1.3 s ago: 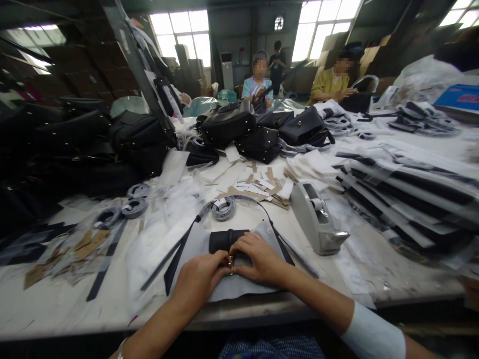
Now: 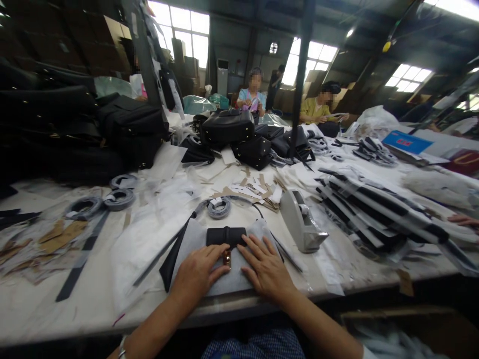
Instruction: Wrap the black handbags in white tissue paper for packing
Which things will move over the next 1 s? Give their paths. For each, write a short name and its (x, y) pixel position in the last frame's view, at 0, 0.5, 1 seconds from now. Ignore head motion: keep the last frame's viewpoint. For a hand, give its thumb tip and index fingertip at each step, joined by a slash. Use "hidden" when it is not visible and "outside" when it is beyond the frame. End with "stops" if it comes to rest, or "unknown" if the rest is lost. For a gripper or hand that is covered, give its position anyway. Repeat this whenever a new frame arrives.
left hand: (225, 266)/(227, 247) (222, 282)/(235, 266) (208, 277)/(228, 266)
right hand: (244, 268)/(238, 246) (245, 276)/(239, 249) (249, 291)/(243, 252)

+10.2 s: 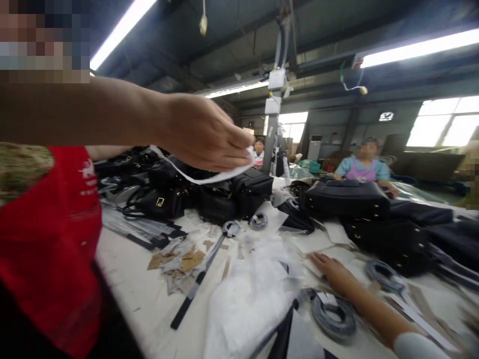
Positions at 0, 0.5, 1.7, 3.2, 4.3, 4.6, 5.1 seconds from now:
white rectangular foam pad: (313, 265) (364, 311) outside outside outside outside outside
right hand: (329, 273)/(308, 257) (394, 319)/(348, 290) outside outside outside outside outside

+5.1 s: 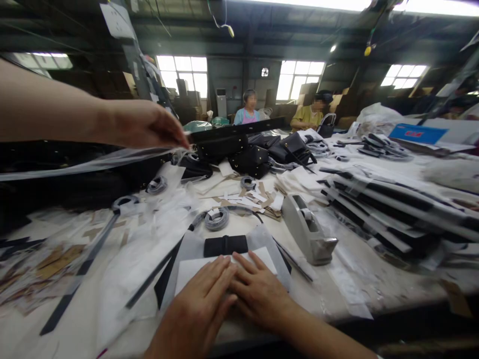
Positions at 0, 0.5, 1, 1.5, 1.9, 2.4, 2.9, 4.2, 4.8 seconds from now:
black handbag with tissue-covered flap: (225, 265) (225, 266) (222, 267) (219, 271) (221, 270) hidden hidden (221, 248) (218, 247)
white rectangular foam pad: (225, 272) (225, 274) (223, 273) (215, 276) (219, 275) hidden hidden (225, 232) (223, 231)
long translucent tissue strip: hidden hidden hidden hidden (368, 277) (345, 253) (350, 249) outside (266, 267)
left hand: (227, 301)/(233, 272) (226, 296)/(243, 277) (233, 305)/(239, 272) (216, 287)/(235, 264) (213, 285)/(237, 270) unknown
right hand: (229, 302)/(217, 276) (249, 304)/(240, 280) (249, 294)/(239, 273) (248, 281)/(238, 270) (327, 262)/(318, 253) (344, 239)/(347, 236) (353, 228)/(352, 225) (248, 338)/(241, 301) (245, 280)/(248, 255)

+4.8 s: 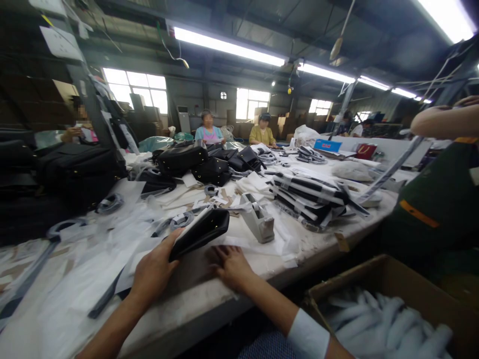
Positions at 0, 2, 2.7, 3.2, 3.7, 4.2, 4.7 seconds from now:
black handbag with tissue-covered flap: (182, 242) hidden hidden hidden hidden (179, 262) (181, 261)
white rectangular foam pad: (186, 227) hidden hidden hidden hidden (177, 269) (175, 270)
long translucent tissue strip: (225, 249) hidden (202, 223) (196, 224) (205, 230) (204, 236) (206, 239)
right hand: (209, 267)/(211, 246) (232, 232)/(225, 231) (210, 218)/(206, 222) (195, 225)/(199, 229) (208, 230)/(209, 234) (209, 235)/(207, 240) (214, 253)/(203, 248)

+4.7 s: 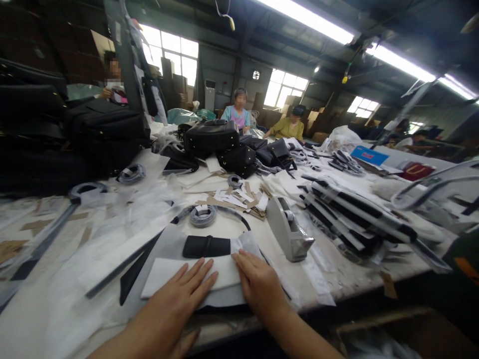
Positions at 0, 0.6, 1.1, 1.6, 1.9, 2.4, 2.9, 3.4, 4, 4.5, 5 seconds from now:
long translucent tissue strip: (237, 249) (241, 263) (238, 262) (235, 274) (236, 276) (236, 273) (243, 294) outside (242, 294) (243, 270) (249, 298)
left hand: (196, 309)/(219, 274) (228, 274)/(229, 271) (227, 278)/(237, 271) (224, 293)/(238, 273) (224, 310)/(241, 280) (223, 303)/(240, 277) (224, 308)/(243, 281) (230, 300)/(242, 273) (230, 300)/(241, 268) (229, 295)/(240, 264) (228, 294)/(242, 269)
right hand: (242, 267)/(230, 257) (247, 271)/(243, 253) (233, 307)/(231, 273) (248, 346)/(248, 316) (238, 331)/(236, 314) (250, 326)/(243, 334) (240, 354)/(243, 343) outside (244, 286)/(238, 284) (257, 301)/(245, 295) (266, 340)/(261, 339)

